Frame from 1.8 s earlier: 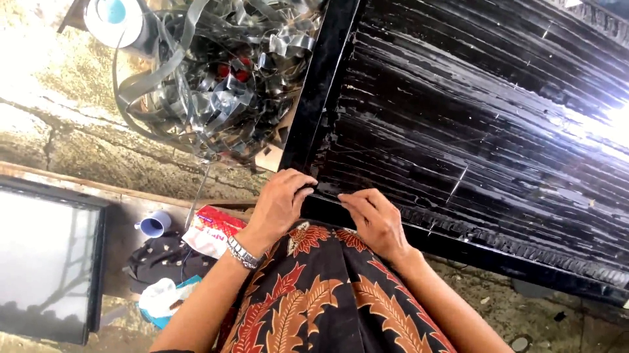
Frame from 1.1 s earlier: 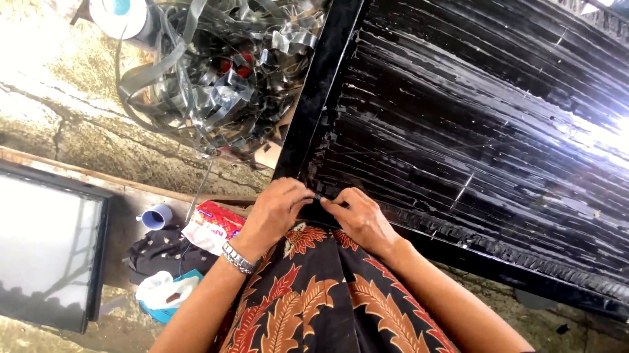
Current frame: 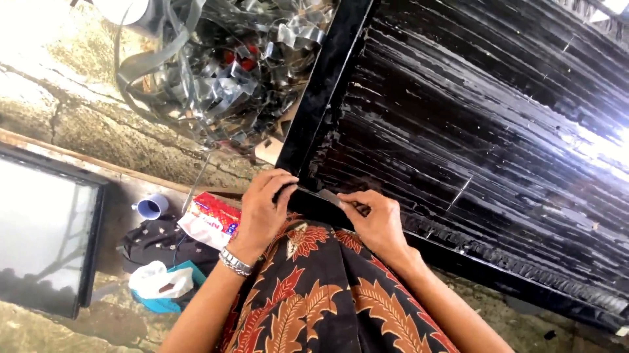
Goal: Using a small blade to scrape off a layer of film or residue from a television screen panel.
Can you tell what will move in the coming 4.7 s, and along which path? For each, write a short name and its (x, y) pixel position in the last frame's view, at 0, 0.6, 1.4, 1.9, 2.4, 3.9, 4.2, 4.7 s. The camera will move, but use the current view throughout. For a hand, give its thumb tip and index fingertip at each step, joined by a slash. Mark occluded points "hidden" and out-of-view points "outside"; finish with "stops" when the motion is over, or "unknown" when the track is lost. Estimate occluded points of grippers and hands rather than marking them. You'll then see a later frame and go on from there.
small metal scraper blade: (329, 197) (332, 195) (329, 195) (328, 195) (325, 194) (310, 196) (313, 198) (316, 199)
left hand: (295, 186)/(297, 180) (315, 191)/(311, 184) (313, 182)/(313, 178) (313, 187)/(314, 184) (313, 190)/(311, 189) (290, 196)/(293, 190) (299, 200)/(300, 196) (300, 198)/(301, 193)
right hand: (343, 205)/(339, 197) (346, 199)/(340, 188) (340, 212)/(337, 211) (342, 200)/(338, 191) (342, 200)/(333, 192) (335, 203)/(326, 198) (336, 206)/(327, 204) (341, 193)/(332, 188)

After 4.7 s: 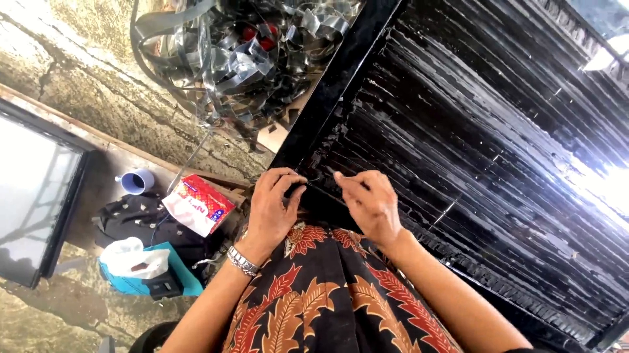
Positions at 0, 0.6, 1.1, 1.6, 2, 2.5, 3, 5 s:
small metal scraper blade: (319, 189) (321, 180) (322, 164) (407, 251) (461, 305) (491, 269) (468, 249) (495, 299)
left hand: (304, 186)/(305, 181) (306, 179)/(321, 173) (307, 165)/(324, 151) (346, 221)/(369, 210) (439, 288)/(470, 278) (484, 267)/(487, 264) (458, 242)/(459, 243) (488, 297)/(535, 288)
right hand: (344, 187)/(336, 181) (334, 191)/(329, 190) (337, 173)/(332, 167) (369, 242)/(366, 233) (462, 316)/(468, 309) (498, 277)/(505, 270) (481, 260)/(480, 256) (493, 309)/(490, 307)

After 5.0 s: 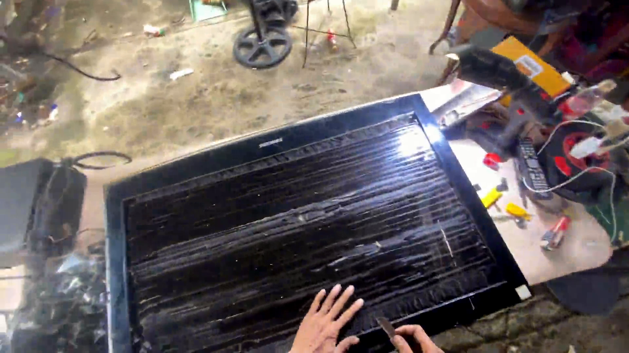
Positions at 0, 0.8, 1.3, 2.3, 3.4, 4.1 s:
small metal scraper blade: (386, 328) (425, 343) (522, 279) (492, 274) (475, 261) (476, 266)
left hand: (359, 339)/(361, 301) (412, 253)/(420, 225) (506, 270)/(506, 253) (498, 270)/(490, 276) (466, 260)/(467, 256) (467, 267)/(467, 263)
right hand: (393, 338)/(391, 338) outside/(436, 350) (538, 289)/(528, 284) (493, 280)/(489, 286) (481, 258)/(478, 255) (486, 261)/(482, 258)

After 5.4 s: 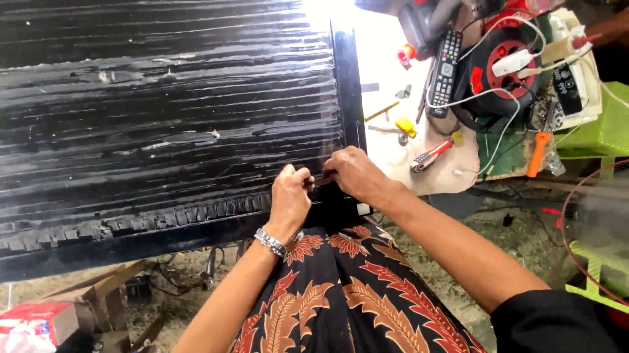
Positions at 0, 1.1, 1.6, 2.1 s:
small metal scraper blade: (319, 180) (352, 175) (345, 158) (342, 169)
left hand: (306, 184)/(311, 186) (340, 178)/(342, 174) (345, 154)/(346, 148) (330, 162)/(330, 153)
right hand: (329, 174)/(324, 177) (360, 166)/(359, 153) (351, 165)/(348, 158) (351, 174)/(355, 171)

